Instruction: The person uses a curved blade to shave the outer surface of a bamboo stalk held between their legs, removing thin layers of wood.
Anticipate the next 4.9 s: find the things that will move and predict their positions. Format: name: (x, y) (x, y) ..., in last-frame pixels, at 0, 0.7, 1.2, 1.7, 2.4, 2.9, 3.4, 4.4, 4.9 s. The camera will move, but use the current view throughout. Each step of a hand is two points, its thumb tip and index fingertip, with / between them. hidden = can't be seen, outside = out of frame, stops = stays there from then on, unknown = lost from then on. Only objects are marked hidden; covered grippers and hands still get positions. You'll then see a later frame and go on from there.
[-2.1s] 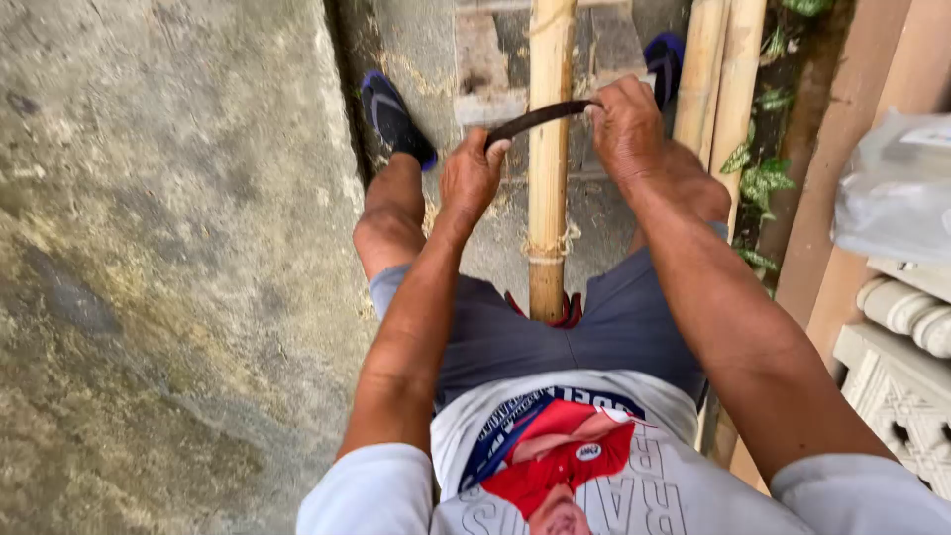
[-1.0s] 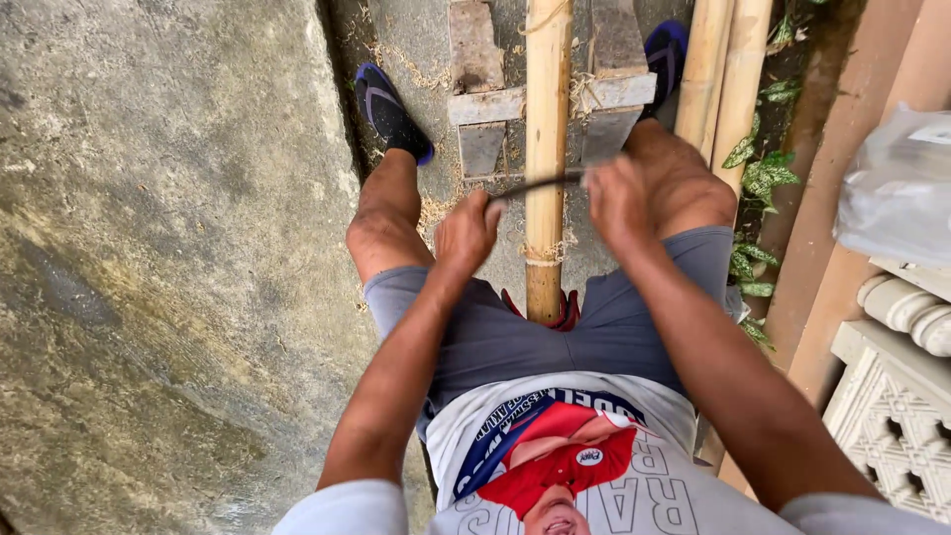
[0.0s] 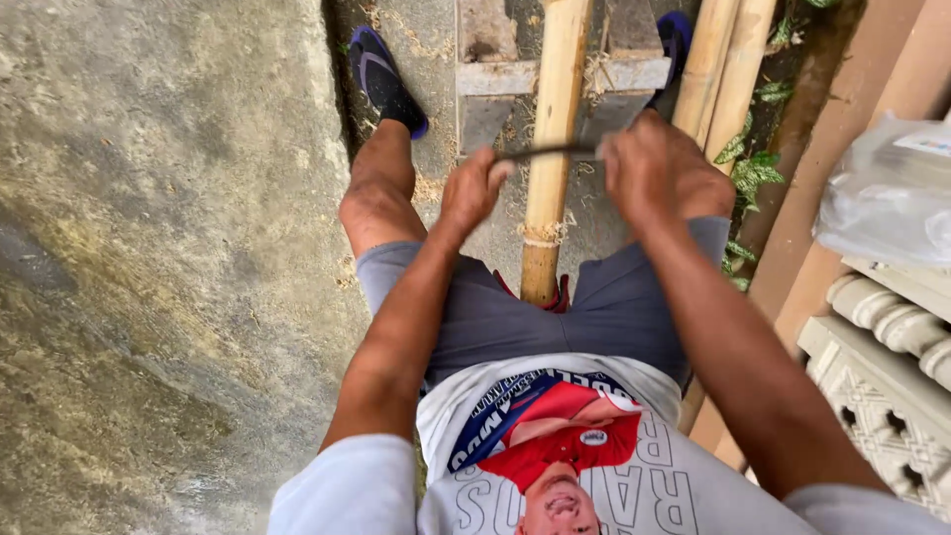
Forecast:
curved dark blade: (538, 150) (475, 129) (456, 103) (513, 176) (472, 166) (502, 182) (508, 164) (528, 146) (541, 166)
short thick bamboo stalk: (551, 137) (551, 137) (551, 137) (551, 137) (551, 137) (551, 137) (554, 145) (564, 125) (566, 161)
left hand: (515, 167)/(497, 168) (462, 174)/(465, 186) (450, 152)/(456, 165) (493, 204)/(487, 210) (465, 214)/(464, 223) (491, 227)/(490, 235) (495, 206)/(493, 217) (515, 189)/(512, 199) (524, 204)/(521, 209)
right hand: (611, 155)/(611, 151) (543, 159)/(554, 107) outside (532, 246)/(562, 231) (572, 214)/(571, 226) (609, 206)/(662, 182) (534, 234)/(535, 214) (532, 217)/(552, 201) (533, 233)/(554, 223)

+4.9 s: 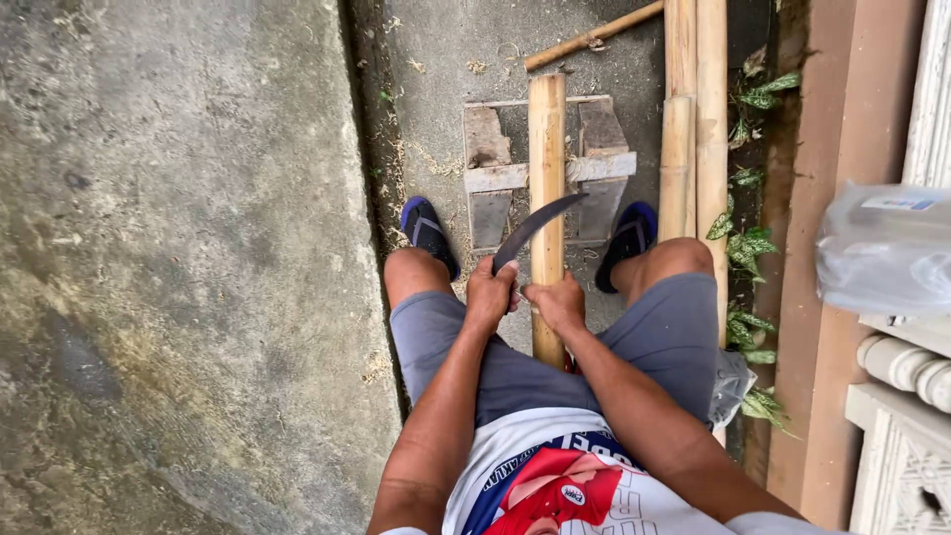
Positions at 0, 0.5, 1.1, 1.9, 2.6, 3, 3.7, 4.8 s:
curved dark blade: (525, 230) (544, 162) (530, 122) (529, 65) (525, 94) (526, 69) (536, 82) (543, 66)
short thick bamboo stalk: (547, 223) (555, 205) (553, 188) (553, 188) (553, 188) (553, 188) (553, 188) (557, 202)
left hand: (514, 265)/(512, 270) (522, 192)/(512, 200) (506, 141)/(491, 154) (507, 88)/(489, 102) (500, 104)/(483, 111) (505, 108)/(488, 122) (510, 97)/(492, 107) (519, 105)/(516, 112)
right hand: (528, 291)/(547, 280) (533, 267)/(559, 252) (574, 108)/(578, 91) (576, 53)/(580, 44) (576, 83)/(582, 77) (582, 68)/(583, 60) (584, 79)/(587, 72) (534, 229)/(559, 218)

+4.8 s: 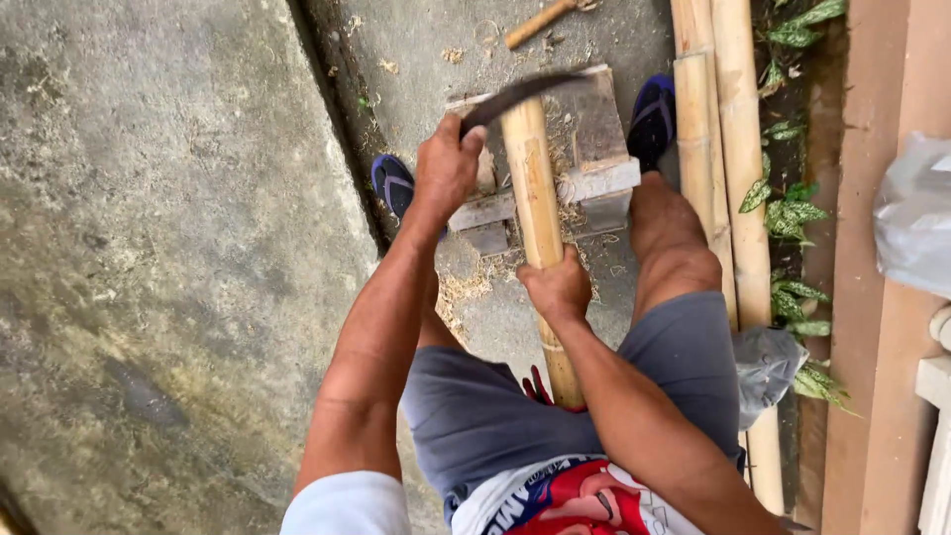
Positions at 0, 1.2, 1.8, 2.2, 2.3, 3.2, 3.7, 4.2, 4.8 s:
curved dark blade: (513, 94) (535, 140) (537, 128) (524, 112) (525, 114) (543, 122) (543, 117) (524, 99) (529, 117)
left hand: (489, 144)/(489, 148) (501, 164)/(493, 173) (496, 143)/(489, 152) (492, 146)/(486, 156) (493, 143)/(484, 154) (503, 138)/(499, 144) (503, 144)/(498, 151) (496, 148)/(494, 151) (504, 146)/(492, 155)

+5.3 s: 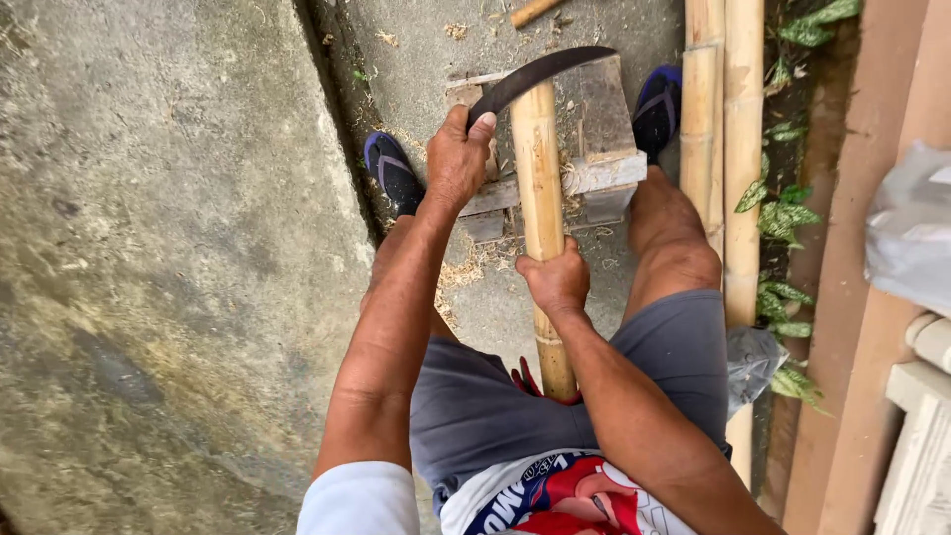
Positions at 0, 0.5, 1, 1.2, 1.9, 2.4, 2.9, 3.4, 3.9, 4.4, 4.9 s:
curved dark blade: (525, 77) (555, 113) (541, 91) (556, 111) (523, 118) (526, 126) (530, 108) (520, 110) (507, 133) (543, 220) (543, 336)
left hand: (496, 117)/(489, 127) (512, 122)/(501, 132) (506, 131)/(505, 141) (523, 137)/(514, 150) (490, 160)/(481, 170) (497, 146)/(479, 151) (499, 139)/(483, 149) (495, 162)/(483, 169) (491, 176)/(483, 183) (513, 243)/(493, 247) (515, 355)/(502, 343)
right hand: (524, 263)/(551, 247) (527, 265)/(553, 247) (528, 263)/(554, 249) (532, 265)/(555, 250) (565, 213)/(586, 198) (577, 102)/(579, 87) (583, 105)/(586, 92) (582, 101)/(583, 87) (559, 91)/(559, 88) (603, 214)/(605, 206) (595, 332)/(599, 323)

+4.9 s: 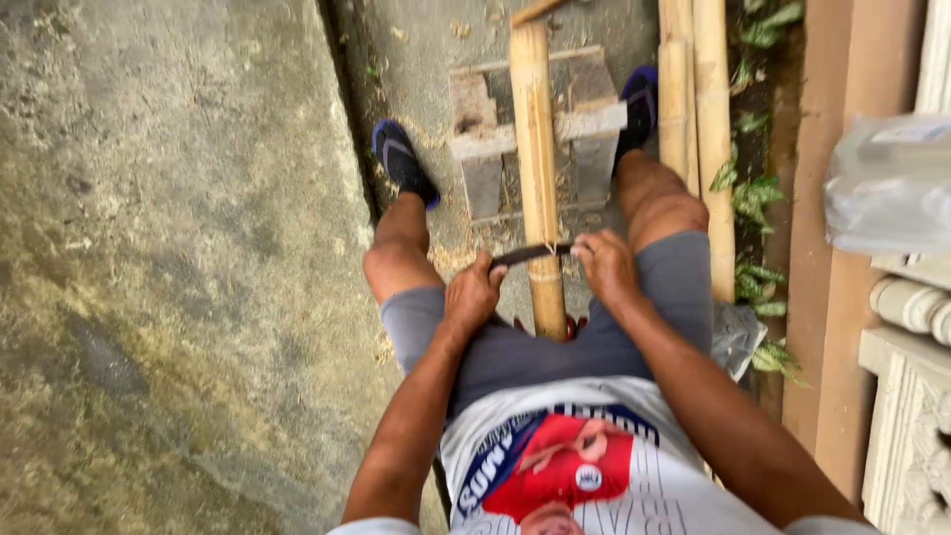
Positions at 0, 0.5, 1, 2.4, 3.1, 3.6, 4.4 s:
curved dark blade: (529, 253) (522, 83) (521, 166) (533, 161) (503, 112) (513, 193) (502, 196)
left hand: (503, 268)/(491, 261) (496, 108)/(479, 113) (494, 185)/(479, 190) (509, 179)/(492, 183) (485, 139)/(471, 148) (491, 209)/(481, 218) (465, 223)/(457, 227)
right hand: (575, 247)/(579, 239) (576, 71)/(577, 57) (576, 155)/(573, 146) (576, 157)/(577, 155) (560, 87)/(556, 80) (568, 181)/(572, 172) (580, 184)/(584, 157)

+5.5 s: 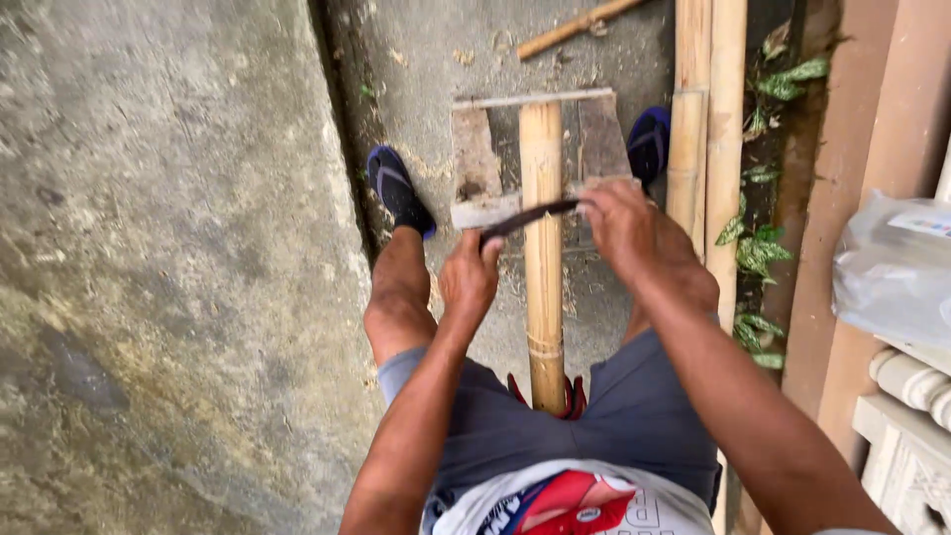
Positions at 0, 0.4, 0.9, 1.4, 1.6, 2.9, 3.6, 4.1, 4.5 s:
curved dark blade: (526, 217) (526, 197) (530, 184) (526, 220) (530, 240) (524, 176) (528, 225) (530, 338) (529, 205)
left hand: (500, 230)/(483, 231) (497, 216)/(480, 216) (502, 225)/(485, 224) (503, 249)/(486, 248) (505, 270)/(487, 268) (495, 207)/(479, 211) (503, 258)/(485, 259) (509, 363)/(494, 357) (505, 238)/(488, 242)
right hand: (585, 191)/(585, 185) (577, 181)/(580, 177) (578, 181)/(580, 172) (577, 204)/(576, 193) (580, 227)/(579, 219) (571, 166)/(572, 159) (570, 214)/(571, 206) (580, 324)/(575, 321) (575, 188)/(572, 188)

